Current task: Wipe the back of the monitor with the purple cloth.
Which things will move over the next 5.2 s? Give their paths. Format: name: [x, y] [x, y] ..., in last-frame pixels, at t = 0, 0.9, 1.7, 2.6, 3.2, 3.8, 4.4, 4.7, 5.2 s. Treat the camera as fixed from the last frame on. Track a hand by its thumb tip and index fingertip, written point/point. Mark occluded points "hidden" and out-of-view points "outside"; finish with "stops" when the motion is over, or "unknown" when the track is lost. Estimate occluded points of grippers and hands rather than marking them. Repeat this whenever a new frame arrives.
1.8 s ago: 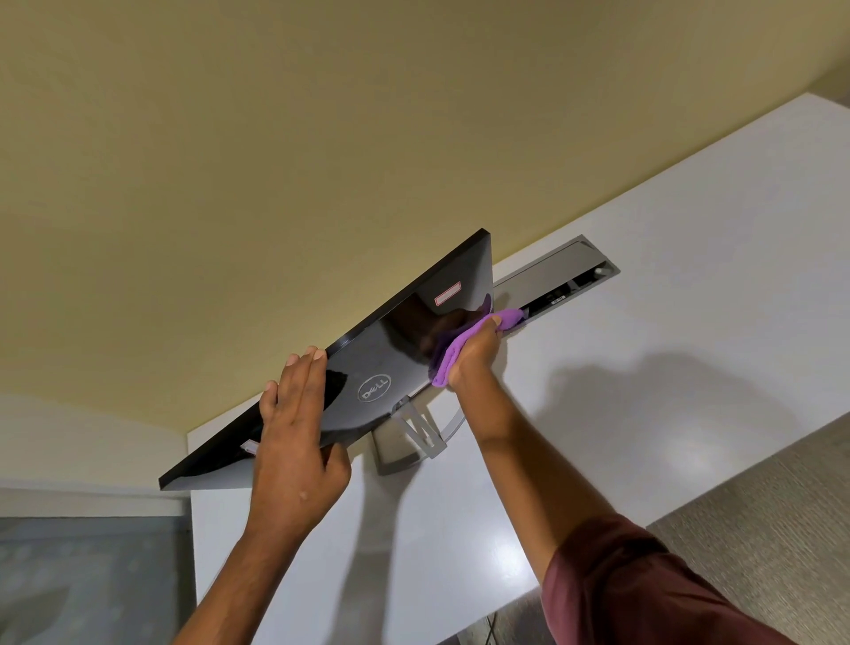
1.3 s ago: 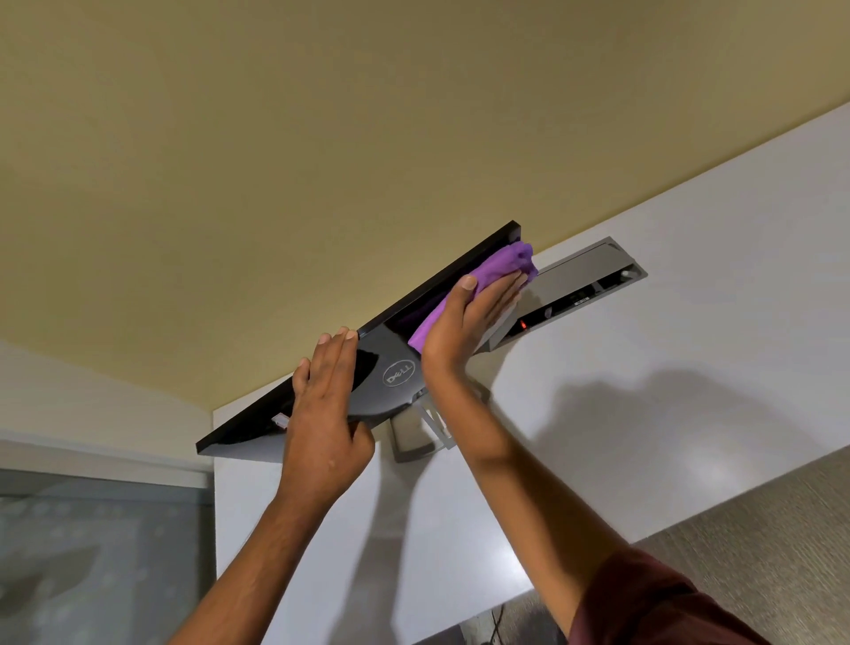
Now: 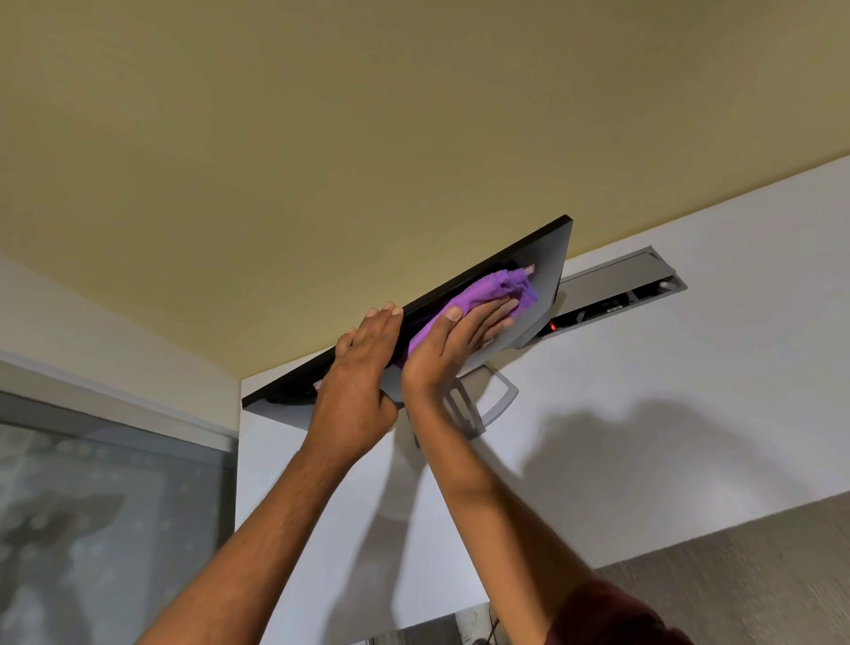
purple cloth: [475, 298] [430, 329] [419, 389] [343, 376] [363, 376] [319, 407] [357, 420] [373, 414] [405, 395]
left hand: [367, 394]/[393, 311] [263, 473]/[274, 378] [270, 474]/[276, 385] [273, 460]/[274, 378] [216, 500]/[237, 401] [217, 493]/[241, 399] [229, 493]/[237, 404] [219, 500]/[237, 406] [223, 502]/[240, 407]
right hand: [454, 308]/[495, 302] [457, 348]/[431, 320] [442, 386]/[400, 414] [364, 390]/[311, 400] [396, 366]/[345, 388] [342, 425]/[284, 434] [375, 432]/[324, 452] [403, 424]/[357, 441] [422, 403]/[375, 424]

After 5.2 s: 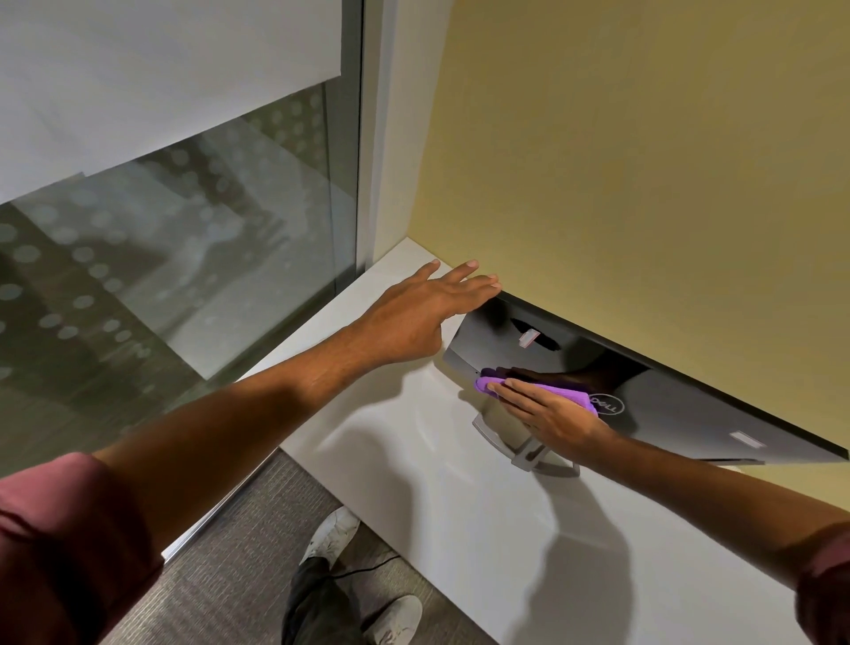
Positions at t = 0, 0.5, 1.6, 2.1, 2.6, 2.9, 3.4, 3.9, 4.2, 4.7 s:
purple cloth: [538, 392] [493, 370] [564, 337] [681, 388] [612, 358] [588, 342] [679, 382] [777, 426] [804, 438] [721, 453]
left hand: [411, 317]/[492, 280] [417, 317]/[495, 277] [403, 316]/[493, 285] [406, 313]/[495, 284] [407, 313]/[492, 284] [411, 316]/[492, 281] [411, 315]/[495, 279] [424, 317]/[497, 280] [479, 335]/[517, 289] [579, 372]/[628, 338]
right hand: [535, 410]/[501, 384] [491, 391]/[455, 362] [600, 354]/[576, 321] [725, 436]/[706, 376] [635, 401]/[623, 346] [631, 363]/[602, 334] [725, 430]/[717, 383] [815, 471]/[818, 432] [782, 472]/[843, 445] [698, 446]/[744, 462]

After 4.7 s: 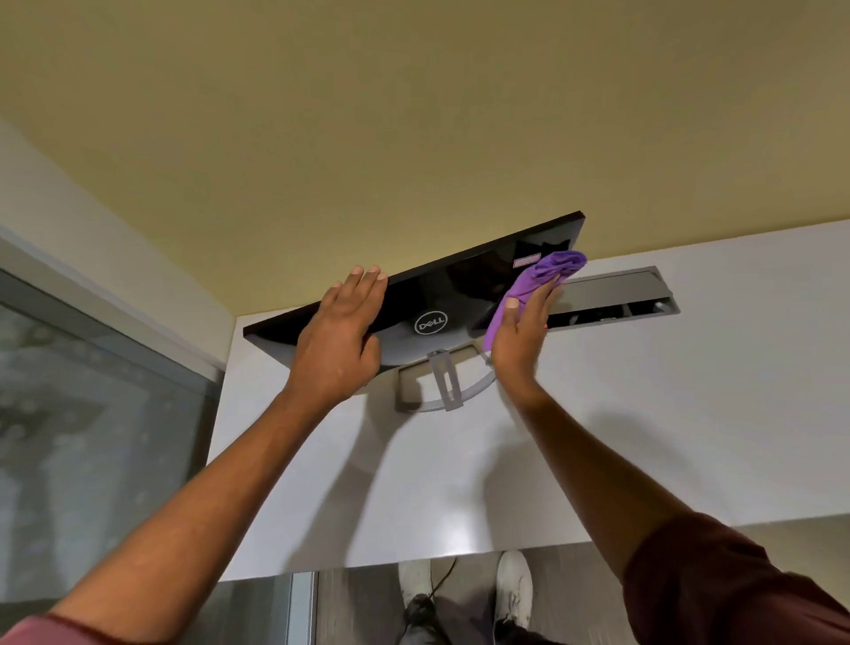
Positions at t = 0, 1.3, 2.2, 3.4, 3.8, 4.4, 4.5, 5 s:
purple cloth: [531, 285] [528, 306] [463, 329] hidden [333, 332] [493, 279] [505, 277] [524, 312]
left hand: [361, 336]/[377, 278] [356, 350]/[379, 282] [338, 351]/[380, 281] [189, 383]/[266, 330] [190, 380]/[266, 328] [197, 388]/[264, 328] [198, 388]/[263, 326] [242, 373]/[264, 321]
right hand: [512, 295]/[550, 276] [502, 312]/[518, 319] [485, 326]/[477, 330] unknown

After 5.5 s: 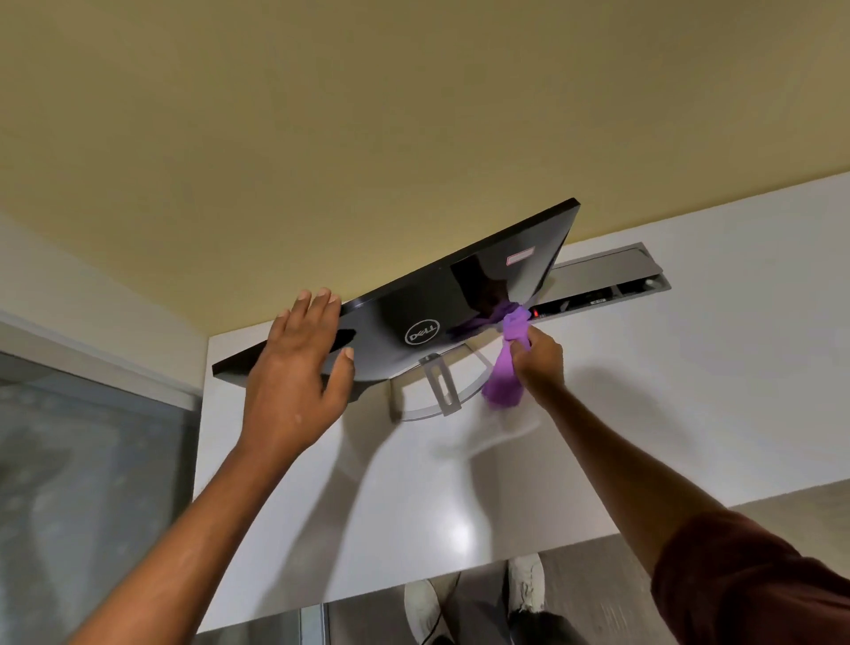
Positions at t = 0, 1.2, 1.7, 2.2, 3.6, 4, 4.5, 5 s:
purple cloth: [509, 359] [478, 382] [481, 399] [491, 397] [416, 410] [421, 379] [429, 405] [418, 385]
left hand: [344, 350]/[332, 298] [363, 364]/[365, 283] [357, 372]/[367, 284] [358, 373]/[366, 284] [359, 381]/[368, 287] stops
right hand: [520, 344]/[515, 351] [490, 397]/[488, 378] [485, 386]/[487, 376] [500, 380]/[501, 374] [443, 389]/[450, 392] [441, 380]/[449, 374] [450, 398]/[456, 384] [437, 385]/[443, 374]

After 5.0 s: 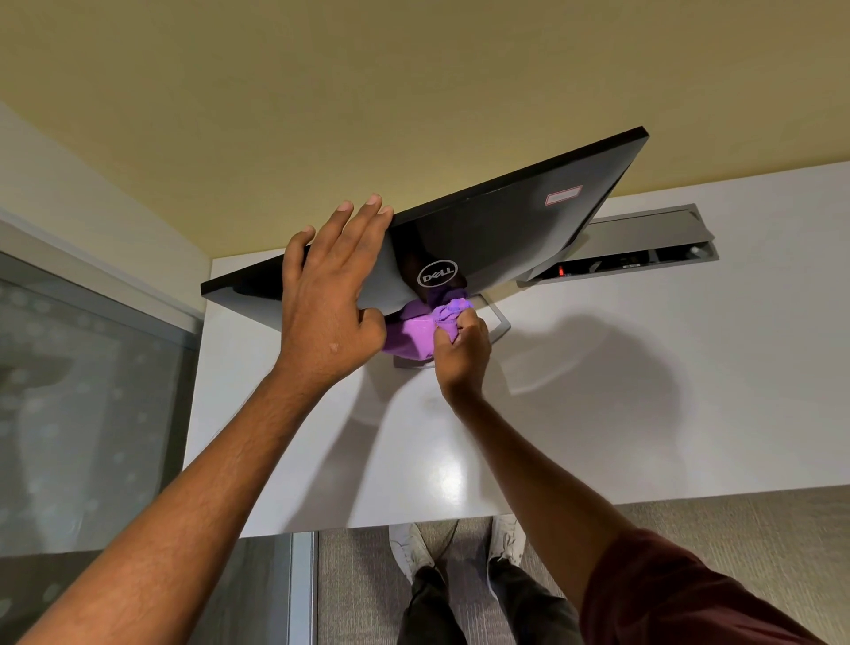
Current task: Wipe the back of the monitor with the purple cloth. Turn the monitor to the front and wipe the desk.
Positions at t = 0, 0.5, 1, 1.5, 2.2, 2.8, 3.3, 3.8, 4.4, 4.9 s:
purple cloth: [425, 331] [431, 366] [407, 356] [412, 381] [360, 365] [383, 371] [405, 401] [386, 453] [417, 498] [417, 498]
left hand: [361, 317]/[382, 210] [359, 313]/[380, 209] [302, 310]/[329, 223] [265, 321]/[280, 243] [259, 323]/[277, 243] [259, 329]/[275, 243] [257, 323]/[275, 240] [254, 329]/[278, 244] [269, 303]/[278, 249] [214, 283]/[218, 274]
right hand: [446, 334]/[454, 323] [459, 366]/[458, 350] [430, 345]/[431, 344] [437, 378]/[433, 368] [390, 318]/[394, 323] [398, 389]/[399, 350] [422, 405]/[423, 381] [406, 458]/[399, 432] [505, 340]/[497, 316] [559, 179]/[554, 163]

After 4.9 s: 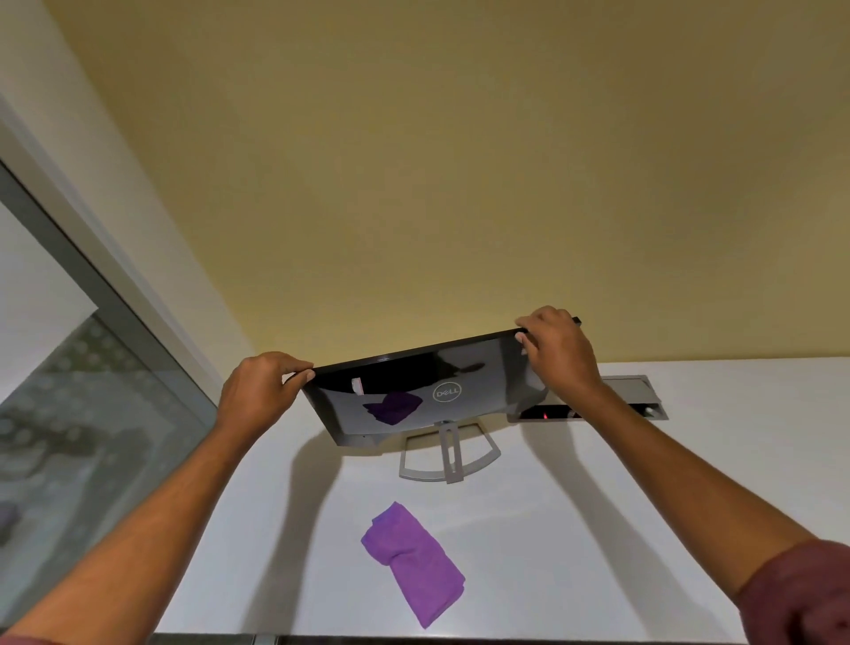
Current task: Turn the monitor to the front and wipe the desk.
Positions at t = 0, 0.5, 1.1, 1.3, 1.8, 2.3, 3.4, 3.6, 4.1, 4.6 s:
black Dell monitor: [444, 383] [442, 383] [433, 390] [433, 390] [429, 393] [428, 393] [424, 398] [424, 400] [421, 406] [416, 408]
left hand: [309, 371]/[311, 367] [306, 382]/[306, 377] [304, 415]/[305, 413] [306, 427]/[307, 425] [308, 447]/[311, 446] [322, 465]/[331, 460] [399, 505]/[406, 493] [410, 505]/[417, 492] [371, 407]/[382, 397] [396, 311]/[434, 294]
right hand: [528, 339]/[525, 330] [532, 334]/[523, 335] [520, 329]/[511, 326] [516, 329]/[507, 325] [504, 321]/[496, 320] [487, 319]/[484, 311] [426, 300]/[434, 294] [419, 304]/[428, 295] [436, 368]/[445, 338] [414, 439]/[436, 399]

